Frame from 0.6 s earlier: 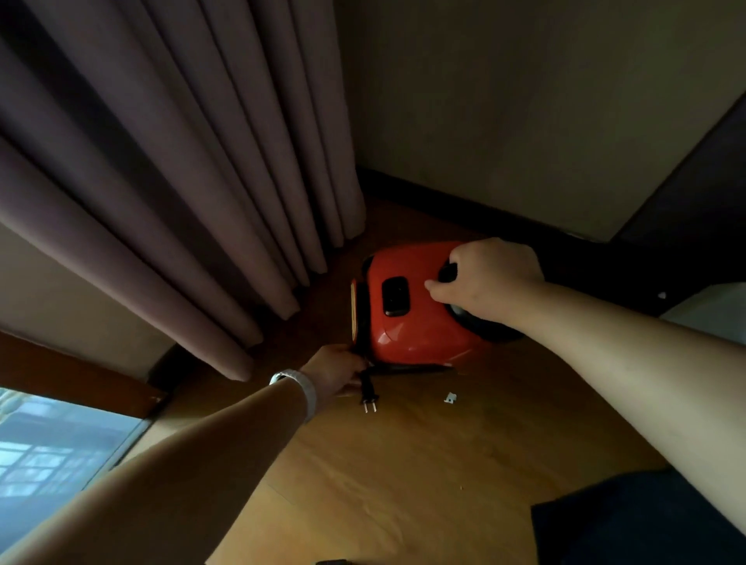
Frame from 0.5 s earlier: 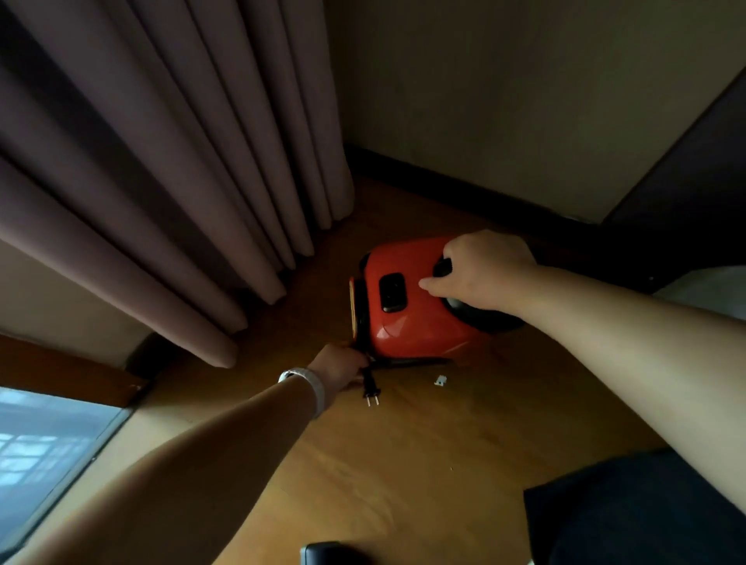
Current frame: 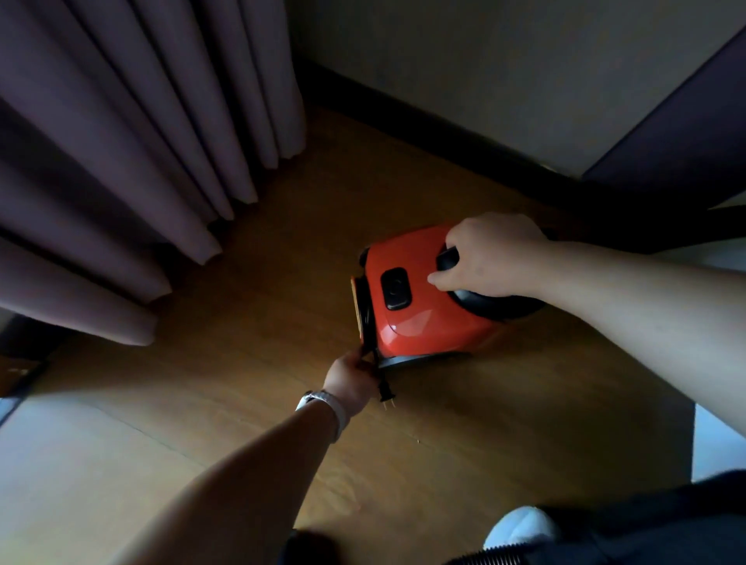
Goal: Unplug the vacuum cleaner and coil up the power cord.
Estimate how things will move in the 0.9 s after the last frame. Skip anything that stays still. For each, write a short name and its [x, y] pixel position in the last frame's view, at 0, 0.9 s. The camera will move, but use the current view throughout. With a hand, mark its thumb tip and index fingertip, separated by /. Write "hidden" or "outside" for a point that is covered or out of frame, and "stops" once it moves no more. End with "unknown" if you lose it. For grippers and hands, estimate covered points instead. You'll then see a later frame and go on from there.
left hand: [377, 375]/[380, 356] [349, 386]/[347, 349]
right hand: [424, 276]/[462, 266] [422, 281]/[447, 263]

